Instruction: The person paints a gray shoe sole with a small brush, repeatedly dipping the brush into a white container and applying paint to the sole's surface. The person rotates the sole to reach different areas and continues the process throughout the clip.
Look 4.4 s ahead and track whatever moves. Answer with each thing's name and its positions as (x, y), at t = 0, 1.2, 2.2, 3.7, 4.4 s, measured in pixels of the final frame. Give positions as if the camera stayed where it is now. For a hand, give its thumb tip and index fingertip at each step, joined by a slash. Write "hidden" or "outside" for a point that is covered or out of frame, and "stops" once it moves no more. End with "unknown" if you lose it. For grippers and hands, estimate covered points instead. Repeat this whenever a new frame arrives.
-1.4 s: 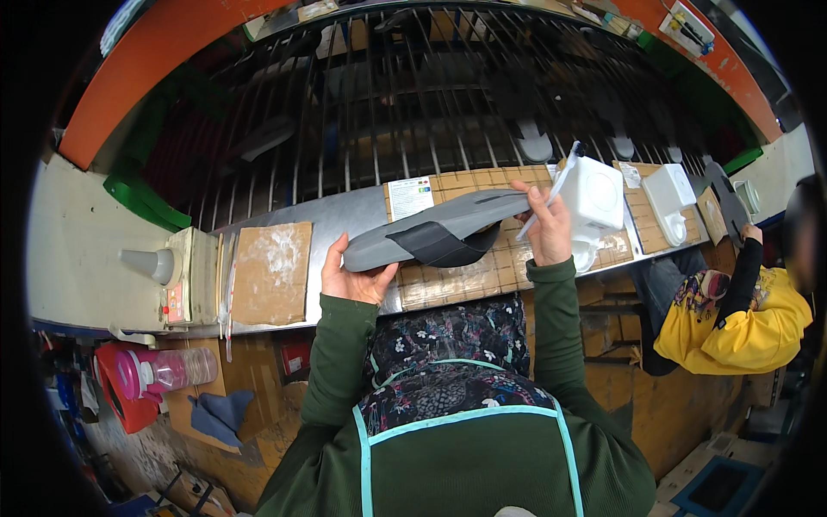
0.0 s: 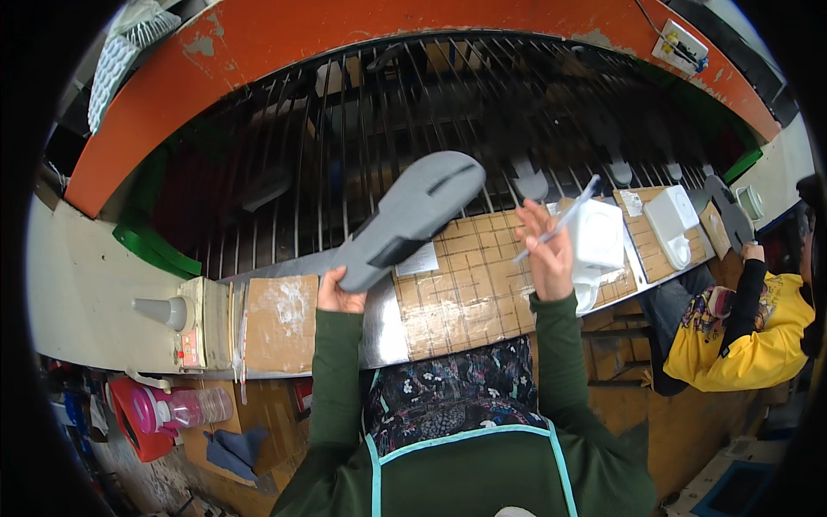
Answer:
gray sandal with black strap: (411, 220) (317, 138) (339, 173) stops
gray sandal with black strap: (518, 155) (518, 155) (485, 129) (434, 300) (481, 302)
small white brush with dark bristles: (560, 220) (526, 276) (525, 286) (596, 308) (591, 288)
left hand: (340, 266)/(348, 248) (344, 168)/(315, 162) (468, 182)/(462, 166) (346, 307)/(400, 272) (420, 302)/(456, 269)
right hand: (526, 241)/(541, 225) (505, 305)/(514, 297) (511, 314)/(514, 312) (602, 313)/(604, 310) (590, 299)/(598, 291)

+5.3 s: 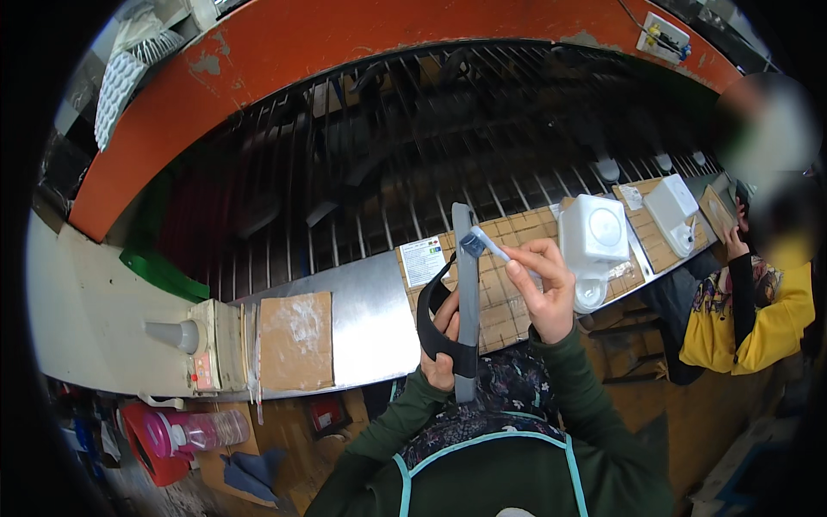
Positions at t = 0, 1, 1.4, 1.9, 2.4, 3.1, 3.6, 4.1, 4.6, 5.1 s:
small white brush with dark bristles: (501, 253) (526, 244) (523, 250) (518, 256) (510, 265) (501, 275) (512, 226) (508, 250) (503, 266) (497, 282)
left hand: (439, 355)/(457, 297) (447, 362)/(470, 314) (443, 344)/(467, 299) (435, 323)/(457, 288) (428, 309)/(452, 277) (423, 292)/(447, 258) (429, 301)/(450, 263) (432, 309)/(439, 259) (424, 293)/(445, 260) (419, 289)/(442, 256)
right hand: (507, 266)/(504, 247) (531, 252)/(531, 235) (526, 259)/(526, 241) (522, 265)/(521, 246) (516, 273)/(513, 254) (509, 282)/(505, 266) (516, 238)/(516, 221) (516, 258)/(514, 243) (508, 274)/(507, 259) (504, 289)/(500, 276)

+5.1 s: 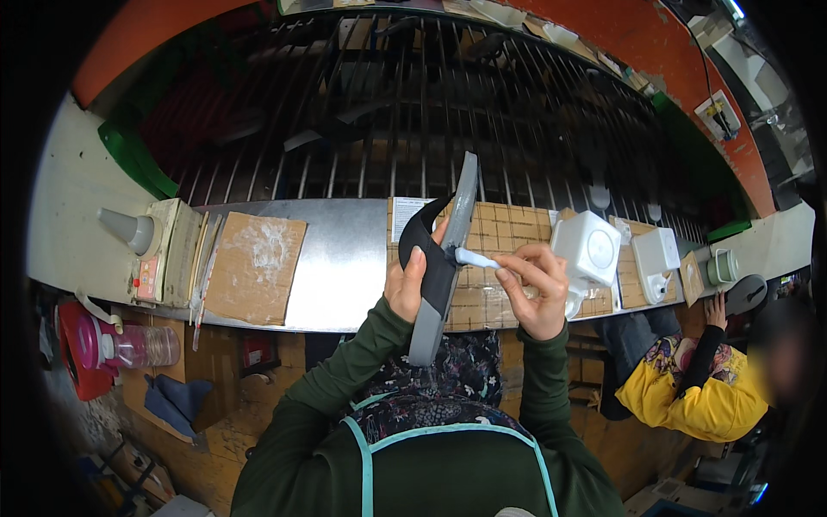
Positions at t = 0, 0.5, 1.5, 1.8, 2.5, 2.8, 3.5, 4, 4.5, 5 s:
gray sandal with black strap: (442, 260) (432, 268) (435, 262) (435, 257) (434, 252) (433, 248) (443, 252) (437, 266) (410, 234) (420, 241)
small white brush with dark bristles: (492, 264) (494, 249) (487, 258) (483, 267) (477, 280) (474, 286) (483, 280) (484, 267) (498, 305) (488, 299)
left hand: (414, 245)/(443, 221) (387, 233)/(439, 233) (406, 256)/(427, 224) (406, 250)/(428, 218) (404, 240)/(428, 208) (404, 235)/(431, 211) (393, 224)/(443, 206) (403, 280)/(425, 231) (444, 302)/(390, 192) (446, 323)/(414, 208)
right hand: (497, 274)/(498, 259) (502, 264)/(502, 252) (491, 272)/(497, 255) (488, 278)/(492, 262) (485, 291)/(486, 275) (483, 296)/(484, 280) (484, 291)/(487, 275) (490, 280)/(490, 265) (500, 312)/(494, 299) (496, 310)/(496, 293)

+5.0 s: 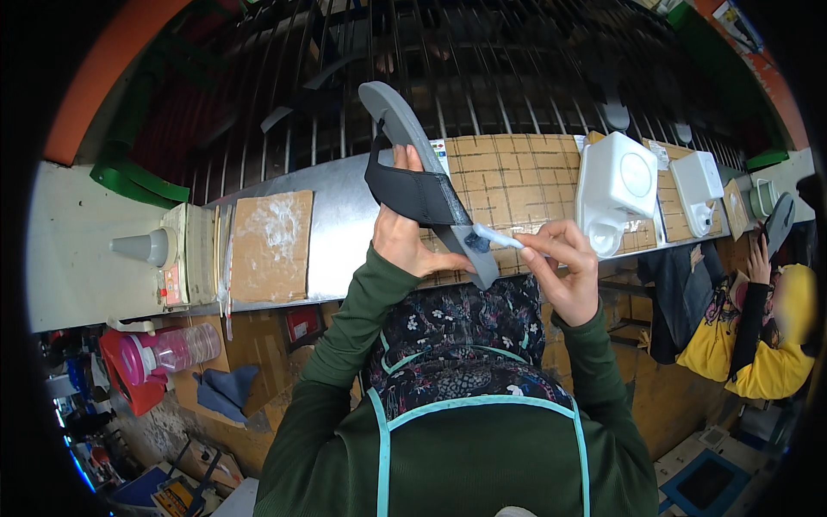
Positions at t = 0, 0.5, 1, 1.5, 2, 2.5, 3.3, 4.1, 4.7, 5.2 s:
gray sandal with black strap: (426, 189) (432, 187) (438, 185) (442, 180) (445, 179) (442, 172) (455, 164) (490, 165) (517, 207) (528, 248)
small white brush with dark bristles: (512, 243) (514, 225) (513, 233) (517, 216) (519, 226) (520, 234) (538, 225) (562, 194) (562, 193) (560, 204)
right hand: (522, 255)/(520, 235) (528, 240)/(526, 222) (529, 241)/(525, 224) (532, 228)/(529, 211) (533, 234)/(528, 218) (534, 240)/(531, 225) (549, 236)/(548, 218) (571, 206)/(572, 183) (575, 204)/(573, 180) (576, 212)/(571, 194)

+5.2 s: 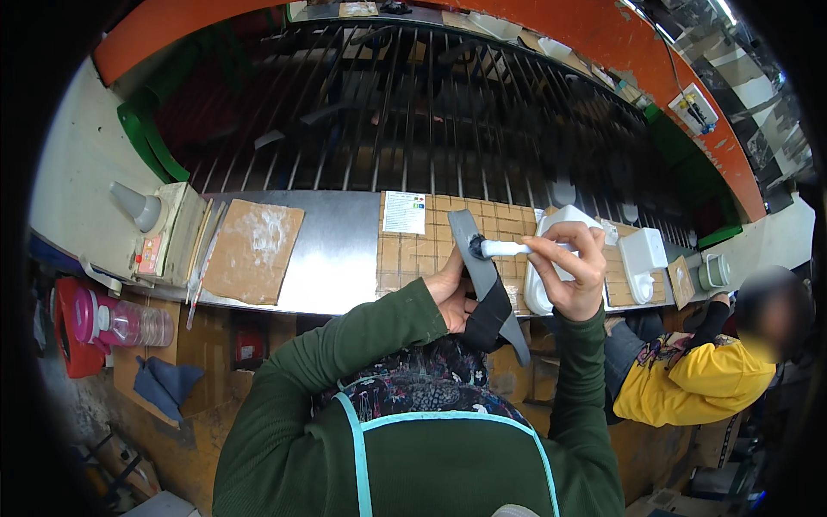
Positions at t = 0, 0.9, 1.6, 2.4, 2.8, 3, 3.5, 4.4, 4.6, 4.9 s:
gray sandal with black strap: (487, 288) (480, 304) (479, 309) (475, 313) (477, 312) (477, 313) (475, 314) (438, 252) (440, 237) (421, 221)
small white brush with dark bristles: (519, 248) (506, 266) (512, 278) (510, 272) (507, 253) (507, 261) (511, 283) (549, 315) (539, 320) (497, 330)
left hand: (456, 238)/(498, 276) (441, 235)/(496, 275) (444, 239)/(498, 279) (448, 249)/(492, 293) (453, 248)/(496, 295) (453, 247)/(496, 289) (458, 257)/(488, 290) (369, 203)/(415, 197) (352, 208)/(408, 189) (402, 249)/(377, 215)
right hand: (531, 256)/(529, 239) (519, 272)/(516, 256) (526, 280)/(522, 266) (523, 274)/(519, 260) (521, 260)/(518, 246) (520, 265)/(516, 253) (516, 284)/(513, 271) (526, 318)/(506, 311) (514, 314)/(492, 299) (460, 326)/(454, 322)

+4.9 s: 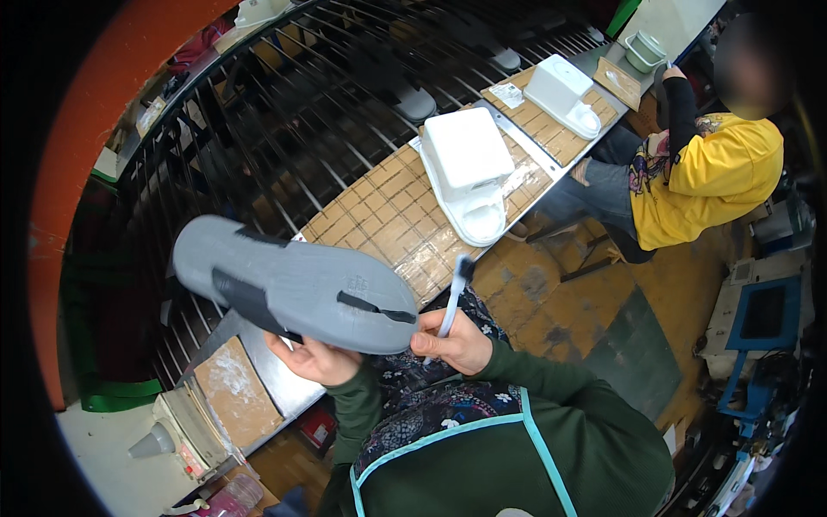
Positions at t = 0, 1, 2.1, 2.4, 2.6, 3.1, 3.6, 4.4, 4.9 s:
gray sandal with black strap: (297, 284) (339, 301) (351, 279) (359, 282) (361, 282) (358, 285) (356, 287) (347, 281) (342, 278)
small white brush with dark bristles: (450, 310) (516, 231) (399, 269) (398, 240) (397, 221) (396, 230) (400, 242) (399, 258) (401, 264)
left hand: (305, 322)/(267, 310) (306, 324)/(303, 296) (360, 314)/(347, 295) (368, 319)/(353, 299) (368, 320)/(353, 299) (365, 318)/(350, 300) (362, 319)/(346, 294) (349, 315)/(333, 288) (342, 308)/(329, 287)
right hand: (410, 340)/(405, 335) (529, 231)/(527, 233) (416, 278)/(410, 262) (414, 250)/(407, 232) (413, 234)/(406, 211) (416, 236)/(404, 222) (422, 243)/(408, 230) (420, 258)/(409, 244) (422, 262)/(409, 248)

